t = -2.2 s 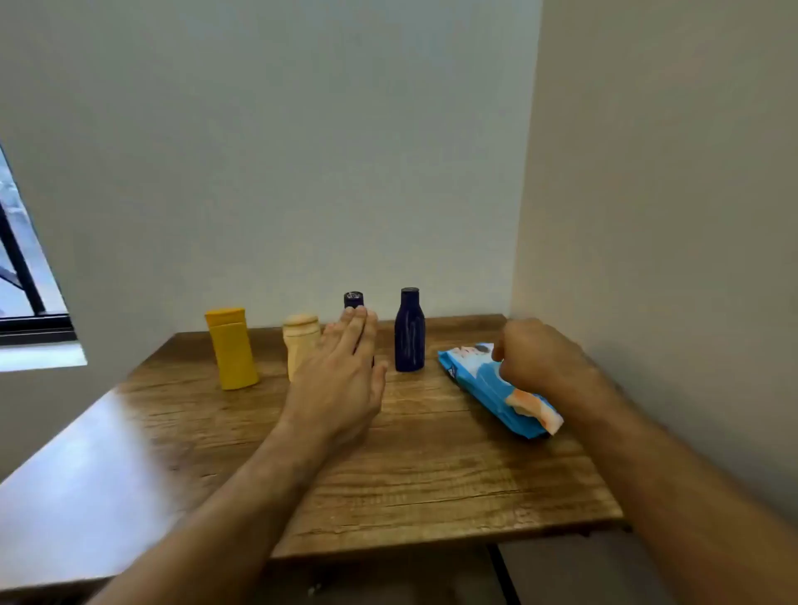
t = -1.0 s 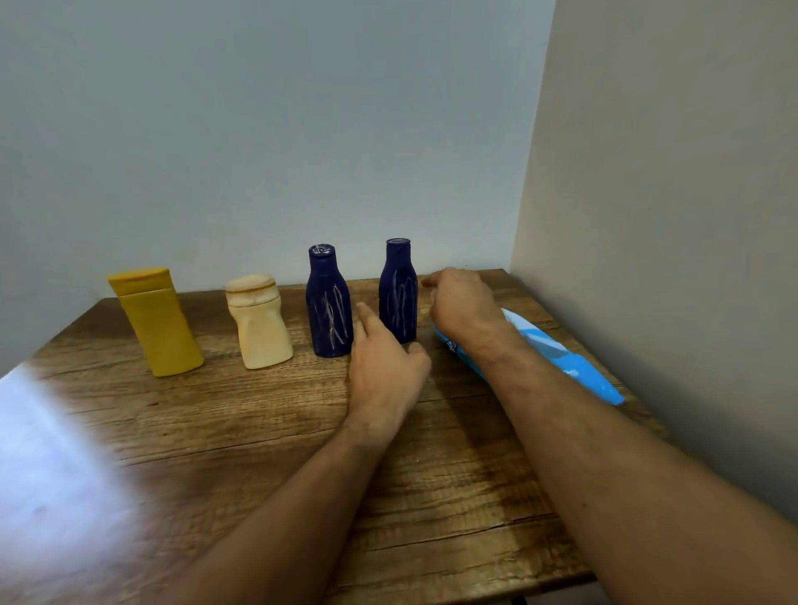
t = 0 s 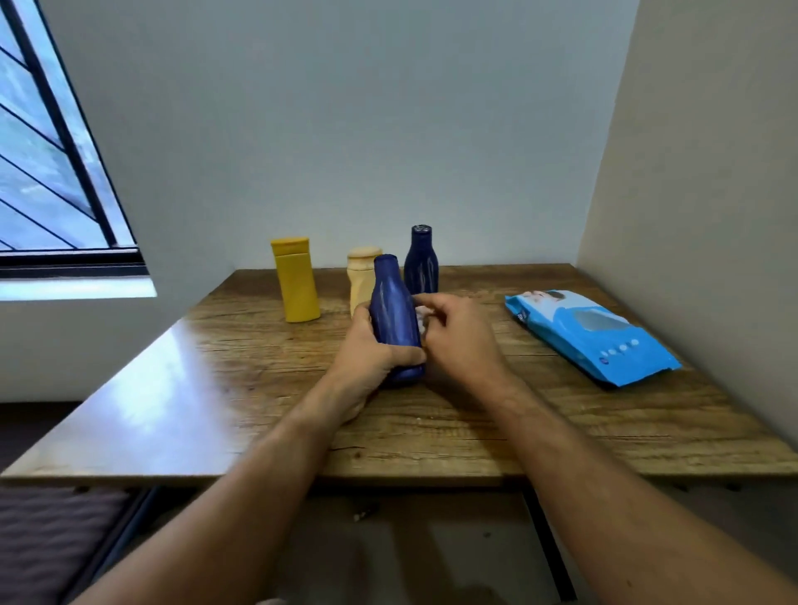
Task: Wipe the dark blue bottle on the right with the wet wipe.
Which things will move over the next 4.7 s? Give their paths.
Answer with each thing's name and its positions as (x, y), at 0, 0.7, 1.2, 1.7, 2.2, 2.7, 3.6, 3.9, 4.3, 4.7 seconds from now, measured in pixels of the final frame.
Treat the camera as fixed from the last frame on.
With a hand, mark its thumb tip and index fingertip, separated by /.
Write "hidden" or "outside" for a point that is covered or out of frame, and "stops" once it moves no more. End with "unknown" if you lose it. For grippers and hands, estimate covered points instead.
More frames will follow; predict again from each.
dark blue lotion bottle: (394, 318) (350, 301) (354, 306) (348, 305) (348, 305) (347, 308) (349, 309) (356, 316) (347, 310) (349, 309)
white wet wipe: (423, 317) (367, 283) (364, 297) (359, 316) (355, 321) (358, 322) (353, 340) (364, 292) (348, 344) (347, 359)
left hand: (429, 361)/(393, 306) (327, 274)/(365, 280) (335, 279)/(371, 290) (325, 280)/(362, 290) (325, 282)/(366, 292) (329, 284)/(366, 292) (334, 285)/(368, 293) (347, 287)/(381, 294) (332, 285)/(370, 296) (330, 284)/(370, 298)
right hand: (427, 315)/(410, 292) (375, 287)/(367, 265) (365, 299)/(360, 284) (357, 314)/(353, 307) (355, 320)/(347, 306) (354, 317)/(350, 311) (348, 338)/(343, 331) (367, 293)/(357, 275) (350, 340)/(331, 328) (352, 353)/(329, 345)

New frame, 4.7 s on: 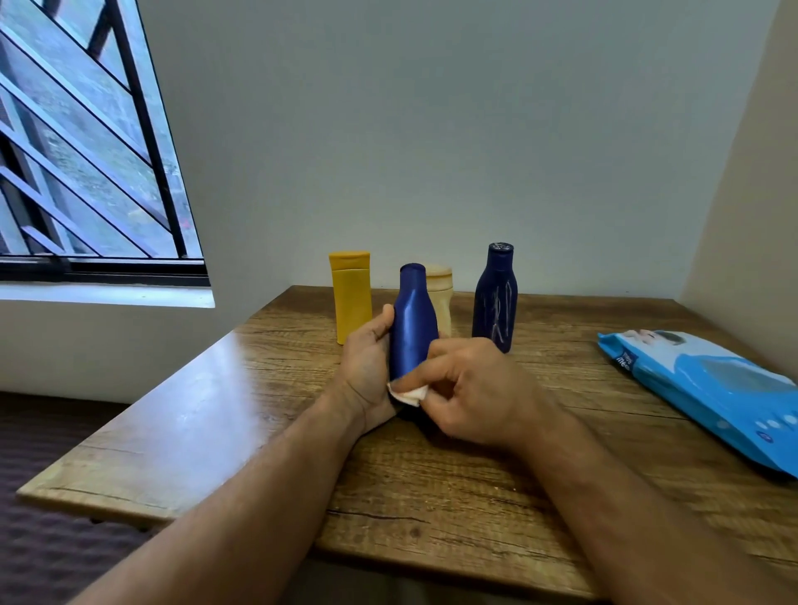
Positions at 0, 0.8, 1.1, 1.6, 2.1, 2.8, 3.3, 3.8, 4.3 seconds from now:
dark blue lotion bottle: (413, 334) (407, 330) (403, 322) (419, 335) (429, 340) (421, 353) (418, 346) (412, 328) (419, 333)
white wet wipe: (408, 394) (424, 334) (420, 352) (436, 329) (437, 320) (448, 328) (447, 332) (428, 366) (425, 372)
left hand: (392, 303)/(437, 323) (379, 301)/(426, 307) (376, 292)/(425, 309) (423, 300)/(432, 306) (420, 308)/(440, 296) (446, 346)/(448, 307) (441, 337)/(431, 291) (397, 297)/(415, 276) (402, 307)/(423, 279)
right hand: (414, 388)/(387, 376) (432, 336)/(414, 315) (429, 350)/(407, 336) (442, 328)/(422, 310) (442, 319)/(428, 299) (451, 328)/(438, 307) (449, 332)/(436, 313) (428, 364)/(413, 347) (423, 368)/(407, 350)

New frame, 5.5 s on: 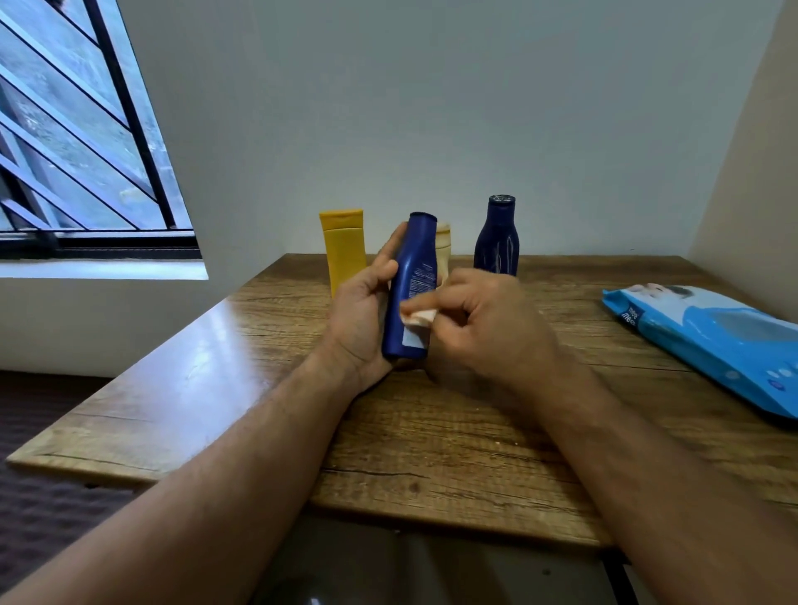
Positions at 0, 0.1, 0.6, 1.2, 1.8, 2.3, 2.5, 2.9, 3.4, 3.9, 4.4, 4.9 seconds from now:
dark blue lotion bottle: (413, 288) (420, 294) (432, 309) (425, 299) (420, 296) (422, 305) (419, 305) (428, 297) (429, 277) (434, 275) (432, 279) (439, 296)
white wet wipe: (418, 318) (433, 280) (455, 257) (429, 295) (442, 281) (442, 266) (444, 264) (447, 261) (459, 259) (477, 251) (468, 250) (481, 243)
left hand: (397, 263)/(418, 228) (404, 276)/(430, 232) (418, 302)/(451, 246) (426, 321)/(447, 254) (419, 315)/(447, 264) (438, 298)/(438, 259) (447, 298)/(439, 260) (466, 308)/(430, 250) (454, 294)/(422, 241) (466, 295)/(433, 241) (469, 296)/(420, 237) (482, 304)/(440, 242)
right hand: (423, 311)/(401, 296) (440, 275)/(425, 254) (463, 261)/(453, 236) (438, 292)/(415, 267) (461, 276)/(433, 248) (460, 268)/(438, 242) (462, 268)/(439, 238) (466, 259)/(451, 232) (466, 259)/(462, 232) (480, 254)/(478, 237) (475, 251)/(473, 222) (489, 243)/(483, 213)

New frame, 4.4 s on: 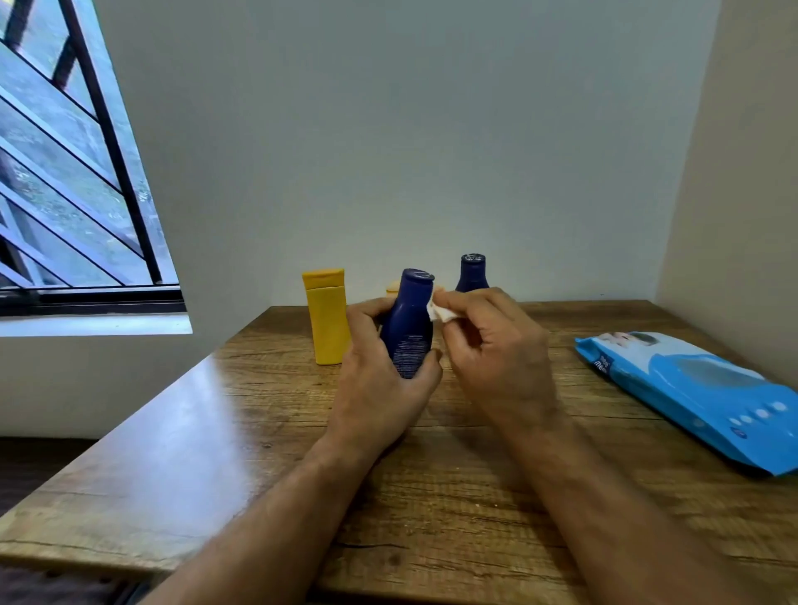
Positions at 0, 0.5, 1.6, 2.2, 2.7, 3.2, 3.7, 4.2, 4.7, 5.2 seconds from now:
dark blue lotion bottle: (408, 339) (414, 357) (405, 341) (379, 350) (388, 339) (394, 344) (400, 358) (396, 364) (404, 359) (406, 352)
white wet wipe: (440, 312) (451, 306) (438, 309) (397, 374) (387, 393) (376, 401) (430, 317) (426, 342) (416, 343) (430, 326)
left hand: (444, 354)/(395, 301) (455, 364)/(413, 305) (428, 352)/(403, 304) (363, 328)/(393, 319) (376, 315)/(392, 301) (384, 316)/(407, 315) (404, 319)/(414, 311) (415, 333)/(413, 305) (391, 334)/(408, 292) (411, 339)/(410, 295)
right hand: (446, 313)/(444, 286) (459, 305)/(452, 279) (448, 311)/(440, 282) (399, 371)/(385, 364) (390, 387)/(374, 381) (379, 397)/(364, 391) (439, 324)/(422, 303) (422, 342)/(413, 334) (423, 344)/(407, 330) (431, 327)/(419, 311)

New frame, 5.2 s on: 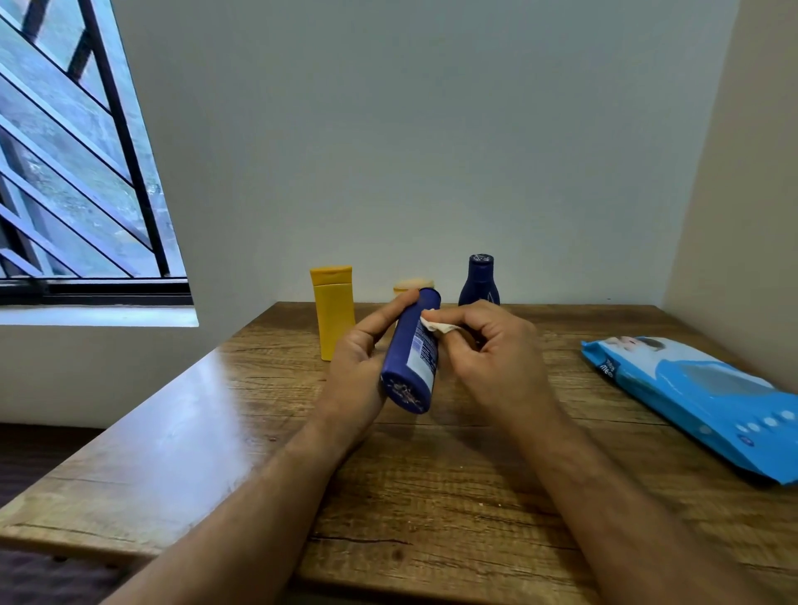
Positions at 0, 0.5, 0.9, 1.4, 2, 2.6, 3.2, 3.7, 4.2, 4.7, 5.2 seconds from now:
dark blue lotion bottle: (413, 351) (415, 336) (396, 340) (387, 345) (387, 343) (391, 351) (388, 344) (389, 342) (393, 343) (398, 342) (405, 326)
white wet wipe: (438, 326) (440, 341) (440, 345) (398, 353) (396, 349) (402, 357) (395, 357) (407, 338) (417, 319) (439, 321) (453, 319)
left hand: (419, 338)/(418, 294) (441, 360)/(415, 294) (401, 360)/(404, 316) (410, 349)/(401, 328) (408, 348)/(405, 327) (413, 351)/(416, 333) (414, 356)/(409, 333) (403, 357)/(407, 321) (411, 362)/(419, 329) (413, 357)/(420, 313) (426, 345)/(407, 301)
right hand: (439, 327)/(427, 310) (425, 340)/(413, 334) (434, 322)/(431, 302) (401, 362)/(391, 341) (402, 355)/(391, 334) (417, 357)/(395, 341) (407, 361)/(387, 348) (419, 349)/(406, 324) (436, 329)/(422, 303) (448, 320)/(434, 299) (454, 325)/(439, 303)

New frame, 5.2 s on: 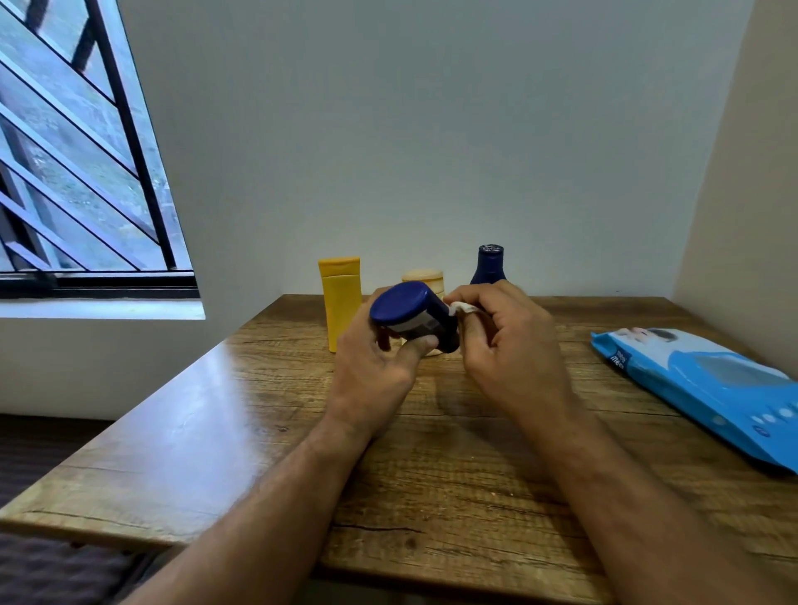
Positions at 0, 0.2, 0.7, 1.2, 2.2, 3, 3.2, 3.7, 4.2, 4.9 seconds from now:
dark blue lotion bottle: (414, 316) (417, 320) (436, 329) (408, 333) (404, 335) (402, 326) (422, 349) (424, 343) (424, 341) (422, 330)
white wet wipe: (463, 308) (465, 300) (453, 304) (476, 291) (451, 309) (468, 296) (445, 303) (447, 312) (434, 306) (426, 335)
left hand: (436, 335)/(416, 291) (429, 338)/(438, 291) (451, 338)/(446, 314) (410, 364)/(423, 315) (404, 360)/(412, 313) (420, 354)/(404, 293) (448, 363)/(427, 298) (428, 343)/(427, 285) (461, 350)/(432, 287) (434, 359)/(427, 282)
right hand: (464, 314)/(448, 292) (473, 306)/(455, 284) (465, 308)/(446, 291) (485, 294)/(470, 272) (456, 313)/(442, 292) (471, 300)/(459, 282) (449, 307)/(442, 287) (450, 317)/(442, 300) (450, 313)/(441, 287) (433, 335)/(424, 320)

